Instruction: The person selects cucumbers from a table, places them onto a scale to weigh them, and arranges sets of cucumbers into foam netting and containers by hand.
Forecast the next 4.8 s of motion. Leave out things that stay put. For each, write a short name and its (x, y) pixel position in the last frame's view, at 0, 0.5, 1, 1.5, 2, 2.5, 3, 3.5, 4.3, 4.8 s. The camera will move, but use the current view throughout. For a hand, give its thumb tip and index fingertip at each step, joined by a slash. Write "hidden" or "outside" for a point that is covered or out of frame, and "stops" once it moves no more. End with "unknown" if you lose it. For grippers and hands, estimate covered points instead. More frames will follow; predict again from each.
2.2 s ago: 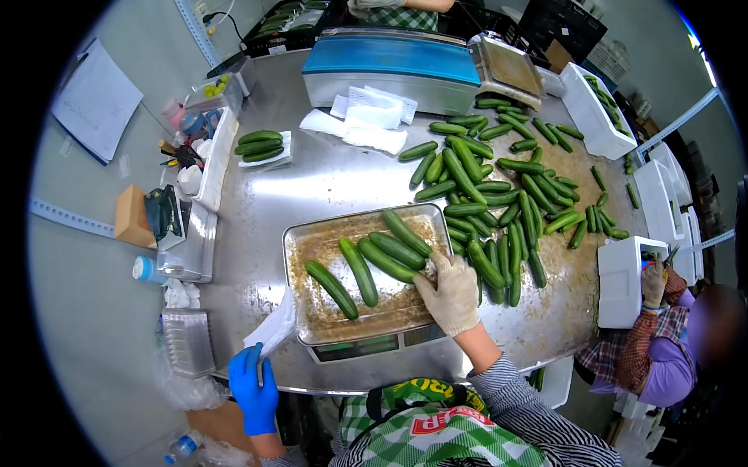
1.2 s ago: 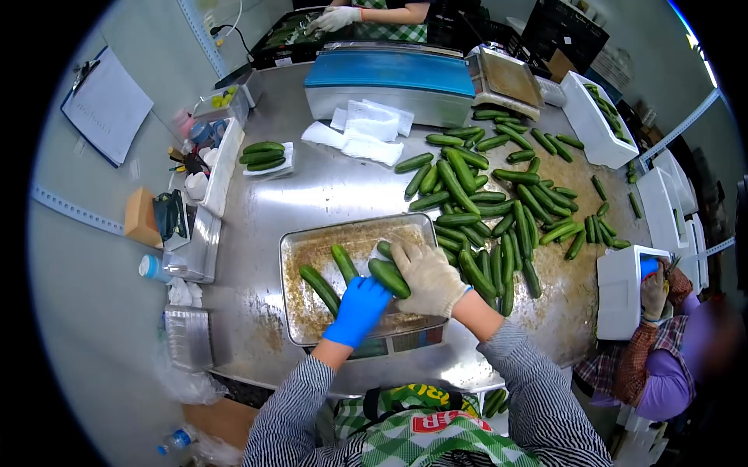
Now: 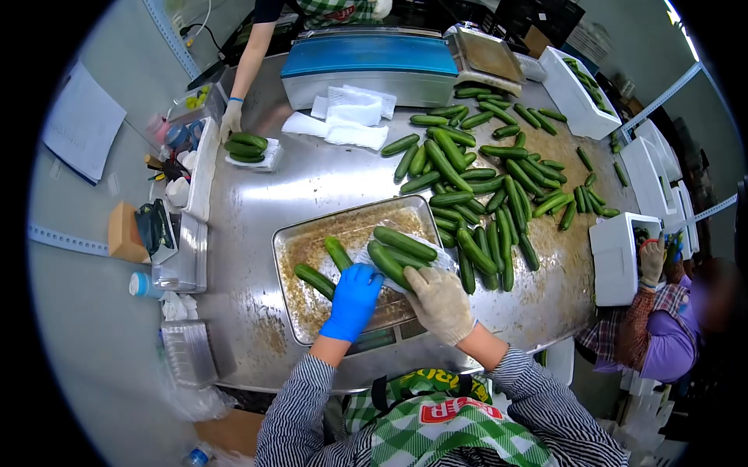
white foam net on clear tray: (403, 257) (405, 264) (398, 265) (398, 265) (405, 269) (391, 264) (278, 172) (261, 175) (273, 164) (273, 164)
bunch of three cucumbers: (399, 256) (400, 262) (394, 262) (394, 262) (400, 267) (388, 266) (277, 174) (260, 174) (269, 162) (269, 162)
curved dark green cucumber: (317, 281) (317, 281) (327, 289) (336, 296) (400, 269) (384, 266) (276, 170) (259, 171) (268, 161) (268, 161)
cucumber with pale tip: (341, 258) (341, 258) (341, 258) (343, 294) (416, 254) (399, 247) (285, 153) (262, 160) (268, 150) (268, 150)
thick green cucumber: hidden hidden hidden hidden hidden hidden hidden hidden (416, 149) (433, 137)
slender green cucumber: hidden hidden hidden hidden hidden hidden hidden hidden (462, 140) (461, 163)
left hand: (375, 287)/(380, 278) (404, 288)/(374, 237) (343, 276)/(308, 249) (326, 275)/(319, 273) (359, 258)/(330, 248) (372, 240)/(373, 225) (242, 155)/(255, 149) (238, 158)/(244, 157) (422, 143)/(418, 147) (442, 164)/(454, 139)
right hand: (410, 295)/(409, 272) (427, 281)/(452, 244) (409, 288)/(434, 252) (366, 311)/(367, 280) (447, 273)/(455, 243) (415, 276)/(445, 253) (305, 159)/(323, 143) (299, 149)/(307, 146) (477, 142)/(481, 137) (479, 149)/(472, 156)

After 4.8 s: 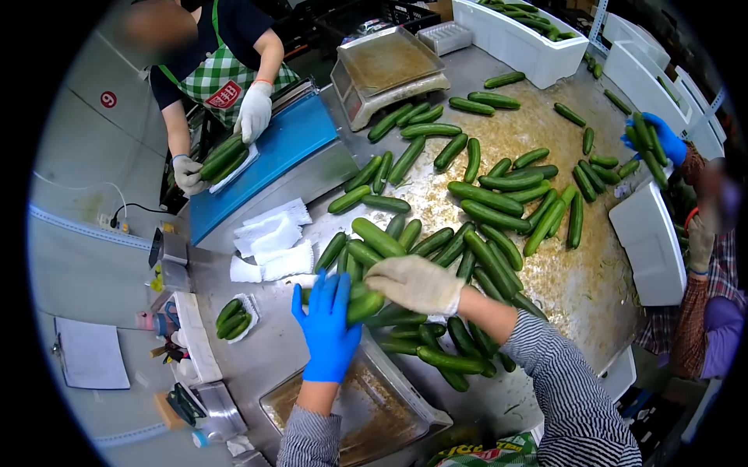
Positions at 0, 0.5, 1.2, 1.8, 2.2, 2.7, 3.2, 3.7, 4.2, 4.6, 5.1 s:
thick green cucumber: (311, 298) (298, 406) (327, 416) stops
slender green cucumber: (361, 308) (311, 393) (330, 402) stops
fat light green cucumber: (366, 255) (355, 270) (363, 398) stops
long dark green cucumber: hidden hidden hidden (414, 326) (435, 400) (427, 421) (412, 413) (388, 399) stops
left hand: (348, 308)/(342, 275) (306, 396)/(300, 384) (322, 423)/(310, 415) (411, 390)/(398, 366) (448, 456)/(443, 437) unknown
right hand: (372, 282)/(376, 285) (363, 292)/(363, 264) (409, 163)/(402, 153) (410, 361)/(393, 333) (423, 428)/(425, 400) (408, 444)/(408, 430) (391, 441)/(406, 418) (444, 438)/(452, 422) (443, 453)/(446, 441) (425, 461)/(427, 449) outside

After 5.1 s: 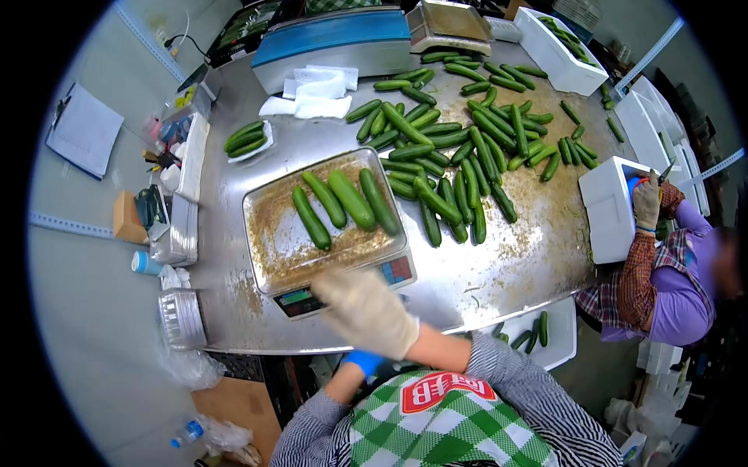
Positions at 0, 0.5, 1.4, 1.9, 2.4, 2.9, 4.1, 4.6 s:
fat light green cucumber: (352, 200) (348, 198) (404, 265) (424, 291) (448, 278) (422, 271) (456, 186) (456, 186)
plump green cucumber: (437, 201) (448, 191) (394, 181) (376, 194) (364, 200) stops
left hand: (398, 314)/(395, 295) (367, 211)/(335, 187) (415, 285)/(414, 275) (429, 322)/(421, 300) (448, 314)/(449, 305) (407, 316)/(413, 309) (380, 235)/(378, 204) (376, 232)/(373, 201)
right hand: (332, 309)/(322, 286) (458, 233)/(464, 211) (407, 202)/(411, 170) (380, 211)/(383, 189) (442, 257)/(417, 250) (408, 280)/(406, 266) (418, 221)/(432, 204) (490, 225)/(480, 221)

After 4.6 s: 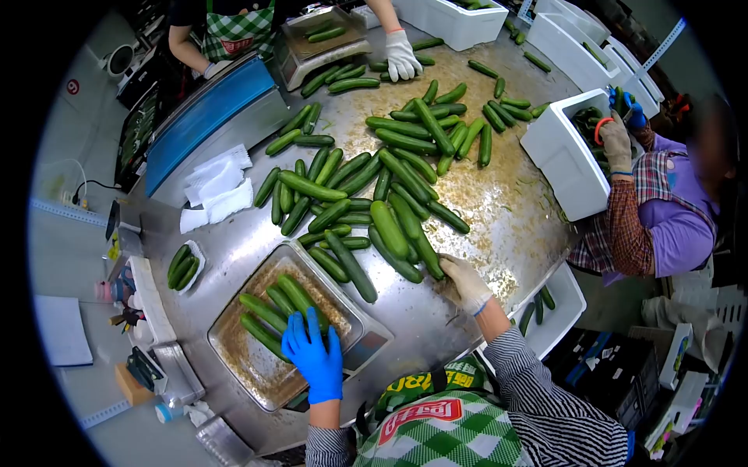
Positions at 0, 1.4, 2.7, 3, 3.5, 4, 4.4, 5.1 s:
thick green cucumber: (264, 336) (264, 336) (297, 343) (340, 323) (352, 341) (373, 341) (376, 336) (409, 323)
plump green cucumber: (302, 300) (418, 309) (365, 300) (367, 315) (383, 333) (404, 336) (402, 338) (429, 327)
long green cucumber: (425, 252) (310, 296) stops
long straight green cucumber: (432, 125) (432, 125) (432, 125) (432, 125) (432, 125) (432, 125) (428, 119) (393, 142)
left hand: (329, 330)/(309, 308) (406, 400)/(397, 376) (331, 369)/(325, 345) (378, 339)/(368, 317) (390, 352)/(381, 339) (409, 356)/(399, 340) (411, 353)/(400, 338) (441, 338)/(428, 324)
right hand: (440, 260)/(429, 255) (410, 289)/(389, 292) (364, 293)/(346, 304) (369, 312)/(359, 296) (345, 225)/(334, 213) (319, 196)/(319, 185) (433, 148)/(444, 125) (403, 154)/(414, 145)

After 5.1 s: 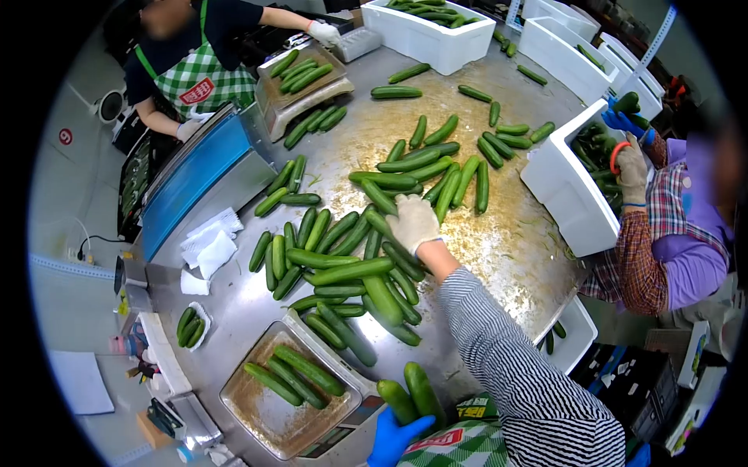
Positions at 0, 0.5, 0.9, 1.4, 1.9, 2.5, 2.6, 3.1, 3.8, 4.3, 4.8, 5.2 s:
thick green cucumber: (399, 404) (398, 430) outside outside hidden hidden hidden hidden hidden hidden hidden hidden
plump green cucumber: (424, 396) (424, 417) (401, 456) outside hidden hidden hidden hidden hidden hidden hidden hidden
long straight green cucumber: (381, 197) (308, 324) (298, 344) (300, 343) (300, 343) (300, 343) (300, 343) (300, 343) (300, 343) (300, 343) (300, 343) (293, 342)
white foam net sleeve: hidden hidden hidden hidden (209, 262) (209, 262) (209, 262) (190, 288) (216, 395) (332, 353) (304, 444) (290, 455)
clear plastic tray: hidden hidden hidden outside outside outside outside outside outside (266, 459) outside outside
left hand: (430, 416)/(420, 399) (429, 446)/(423, 423) outside/(404, 453) outside/(409, 455) outside/(339, 463) outside outside outside (196, 419)/(206, 419) outside outside outside
right hand: (390, 216)/(401, 203) (314, 337)/(306, 319) (302, 370)/(302, 344) outside/(351, 453) (357, 358)/(361, 330) (319, 365)/(314, 346) (289, 366)/(282, 349) (194, 315)/(190, 305) (225, 436)/(212, 416) (320, 396)/(326, 377) outside (300, 383)/(286, 362)

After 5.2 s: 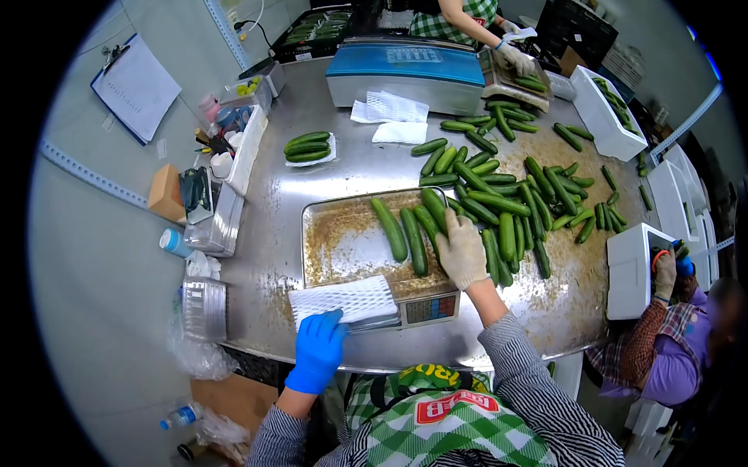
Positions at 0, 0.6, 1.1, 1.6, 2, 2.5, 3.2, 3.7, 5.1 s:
long dark green cucumber: (414, 242) (414, 242) (410, 236) (422, 238) (377, 248) (358, 279) (359, 279) (358, 276) (351, 277)
long green cucumber: (430, 229) (427, 244) (424, 232) (436, 246) (390, 258) (364, 270) (373, 277) (372, 272) (347, 261)
long straight green cucumber: (437, 212) (442, 235) (436, 222) (450, 238) (398, 255) (352, 247) (355, 250) (355, 244) (348, 241)
white foam net sleeve: (342, 301) (309, 275) (313, 258) (344, 269) (353, 265) (344, 261) (347, 259) stops
clear plastic tray: (347, 309) (304, 275) (306, 256) (337, 272) (344, 269) (344, 269) (346, 269) (347, 267) (343, 259)
left hand: (342, 335)/(343, 326) (306, 305)/(301, 300) (304, 287)/(302, 280) (327, 296)/(334, 291) (340, 289)/(355, 276) (340, 291)/(349, 281) (341, 292)/(351, 280) (341, 290)/(347, 277) (324, 283)/(315, 260)
right hand: (441, 236)/(450, 212) (435, 256)/(457, 238) (408, 263)/(449, 230) (451, 274)/(429, 240) (400, 300)/(380, 244) (366, 255)/(368, 242) (364, 267)/(383, 263) (369, 260)/(377, 235) (374, 281)/(373, 255)

